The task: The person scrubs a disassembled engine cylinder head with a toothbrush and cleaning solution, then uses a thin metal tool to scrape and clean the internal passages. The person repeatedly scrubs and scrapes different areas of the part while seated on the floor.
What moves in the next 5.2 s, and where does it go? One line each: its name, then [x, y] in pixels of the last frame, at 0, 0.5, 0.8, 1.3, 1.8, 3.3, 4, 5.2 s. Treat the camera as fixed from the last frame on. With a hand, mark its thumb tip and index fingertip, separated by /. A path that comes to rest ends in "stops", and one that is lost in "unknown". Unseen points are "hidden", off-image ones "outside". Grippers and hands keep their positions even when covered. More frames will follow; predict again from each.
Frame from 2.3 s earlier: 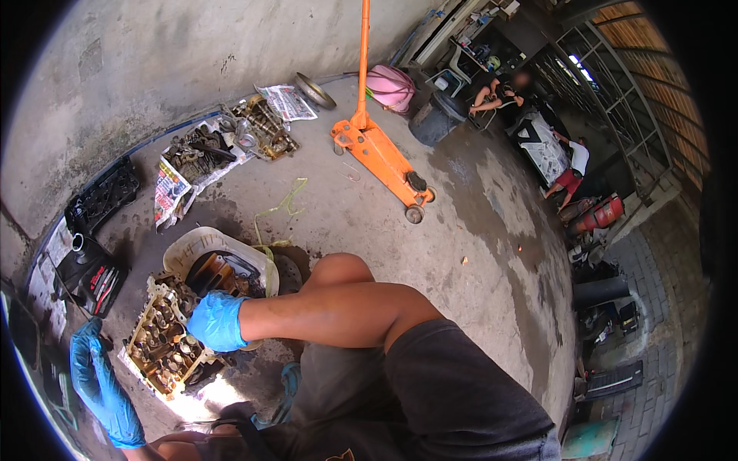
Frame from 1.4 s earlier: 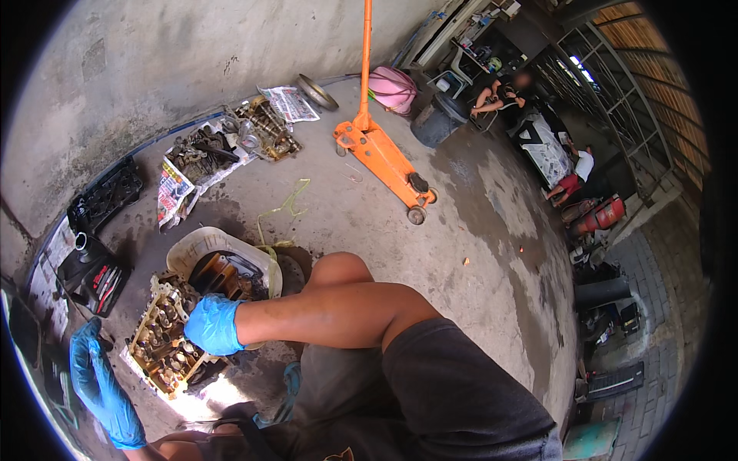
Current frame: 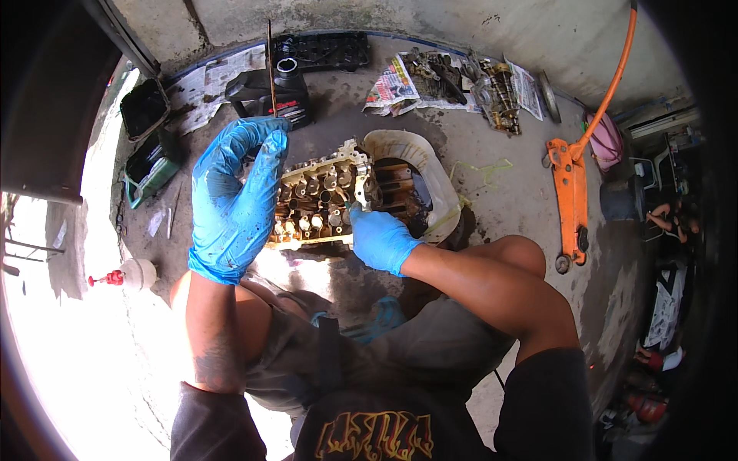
thin metal scraping tool: [272, 74] [275, 73] [270, 74] [260, 74] [217, 88] [251, 82] [258, 75] [247, 82]
small cleaning brush: [348, 204] [346, 219] [356, 208] [354, 201] [351, 204] [360, 213] [357, 223] [412, 185]
left hand: [277, 140]/[280, 132] [277, 141]/[283, 124] [274, 139]/[280, 127] [267, 141]/[271, 124] [233, 145]/[240, 140] [263, 138]/[265, 137] [268, 137]/[271, 134] [250, 144]/[261, 129]
right hand: [366, 235]/[362, 217] [367, 245]/[366, 236] [377, 218]/[372, 213] [372, 213]/[368, 208] [368, 211]/[370, 210] [370, 235]/[371, 228] [366, 242]/[370, 232] [427, 207]/[428, 203]

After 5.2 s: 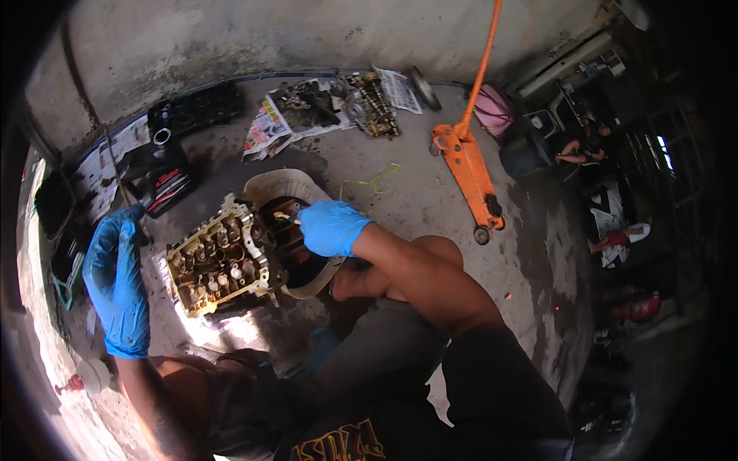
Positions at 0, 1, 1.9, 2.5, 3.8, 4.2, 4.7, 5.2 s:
thin metal scraping tool: [116, 173] [150, 163] [154, 163] [153, 163] [178, 173] [166, 181] [202, 226] [215, 191]
small cleaning brush: [292, 219] [292, 225] [291, 227] [288, 229] [296, 224] [316, 263] [305, 273] [304, 279]
left hand: [130, 228]/[137, 212] [172, 236]/[164, 201] [172, 236]/[168, 201] [168, 228]/[166, 197] [179, 236]/[182, 219] [172, 251]/[172, 228] [199, 280]/[191, 266] [214, 231]/[214, 228]
right hand: [311, 235]/[313, 231] [316, 244]/[317, 239] [315, 245]/[315, 240] [312, 247]/[311, 242] [317, 243]/[317, 236] [332, 266]/[332, 263] [319, 273]/[320, 270] [319, 276]/[320, 273]

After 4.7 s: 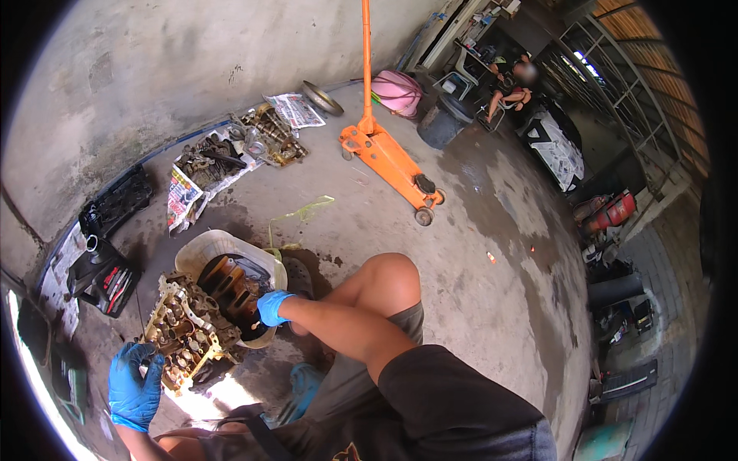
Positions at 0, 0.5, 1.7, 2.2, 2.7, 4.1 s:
thin metal scraping tool: [141, 317] [134, 286] hidden hidden hidden hidden
left hand: [156, 364]/[146, 354] [146, 320]/[146, 317] [165, 348]/[158, 345] [166, 348]/[159, 347] [169, 348]/[163, 346] [157, 354]/[150, 354]

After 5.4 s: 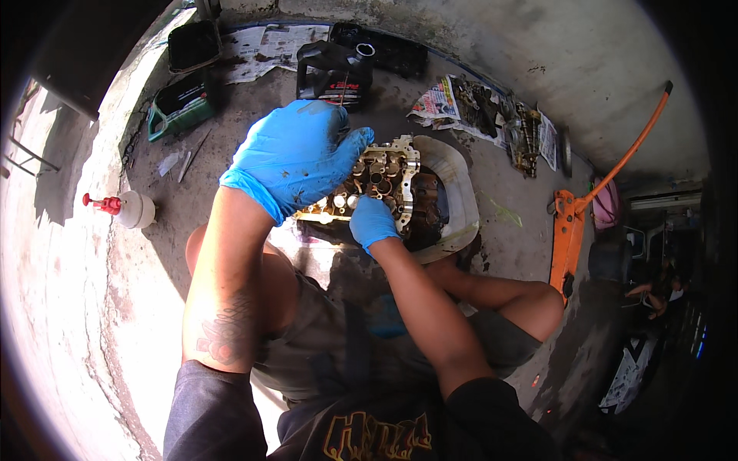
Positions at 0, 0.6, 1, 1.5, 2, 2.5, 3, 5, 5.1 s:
thin metal scraping tool: [345, 90] [355, 88] [355, 95] [341, 84] [339, 81] [340, 83] [345, 80] [292, 70] [297, 69]
left hand: [363, 138]/[331, 139] [368, 137]/[343, 132] [371, 141]/[343, 137] [359, 132]/[333, 128] [355, 130]/[330, 126] [366, 130]/[332, 133] [365, 126]/[335, 128] [316, 104]/[300, 105] [317, 103]/[301, 104]
right hand: [358, 215]/[359, 214] [352, 216]/[354, 217] [359, 210]/[360, 212] [365, 167]/[363, 166] [357, 164]/[357, 164] [373, 161]/[372, 160] [357, 155]/[354, 153] [347, 141]/[348, 142] [349, 129]/[352, 130]

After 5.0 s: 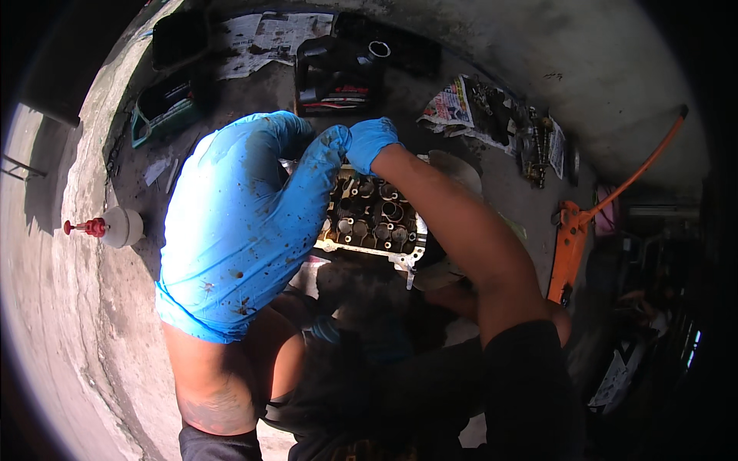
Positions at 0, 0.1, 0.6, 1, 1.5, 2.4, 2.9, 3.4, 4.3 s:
thin metal scraping tool: [295, 98] [303, 96] [321, 91] [309, 88] [371, 103] [350, 91] [335, 86] [358, 89] [353, 96]
small cleaning brush: hidden hidden hidden [387, 161] [399, 181] [420, 219] hidden hidden hidden
left hand: [331, 155]/[307, 150] [332, 152]/[308, 148] [351, 152]/[319, 153] [346, 146]/[312, 154] [405, 153]/[362, 147] [400, 152]/[353, 149] [396, 150]/[347, 151] [411, 154]/[361, 152] [351, 134]/[321, 120]
right hand: [354, 152]/[355, 152] [357, 139]/[360, 138] [356, 144]/[355, 146] [406, 157]/[402, 153] [458, 237]/[457, 235] [440, 221]/[438, 218] [426, 230]/[425, 228] [404, 248]/[406, 249] [384, 234]/[384, 230]

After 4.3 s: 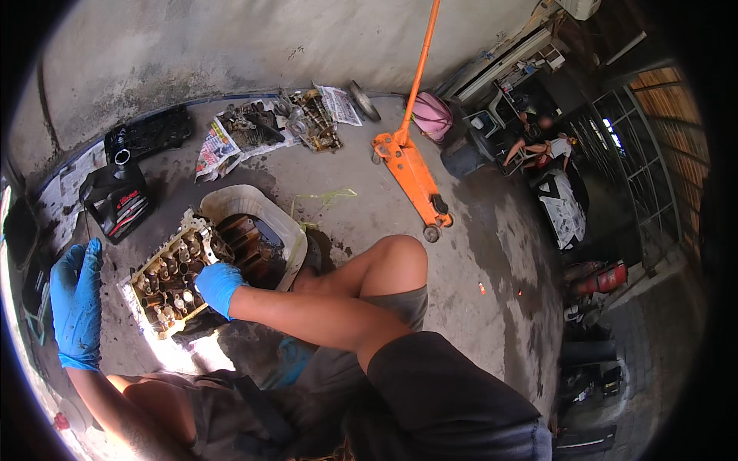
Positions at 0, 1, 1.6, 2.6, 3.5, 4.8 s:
small cleaning brush: hidden hidden hidden [229, 217] [258, 225] hidden
left hand: [93, 250]/[88, 251] [110, 240]/[105, 250] [114, 236]/[108, 251] [117, 236]/[113, 254] [109, 237]/[108, 252] [92, 247]/[98, 256]
right hand: [211, 291]/[211, 288] [201, 312]/[205, 311] [212, 311]/[216, 310] [251, 226]/[248, 222] [279, 218]/[274, 218] [207, 306]/[194, 294]

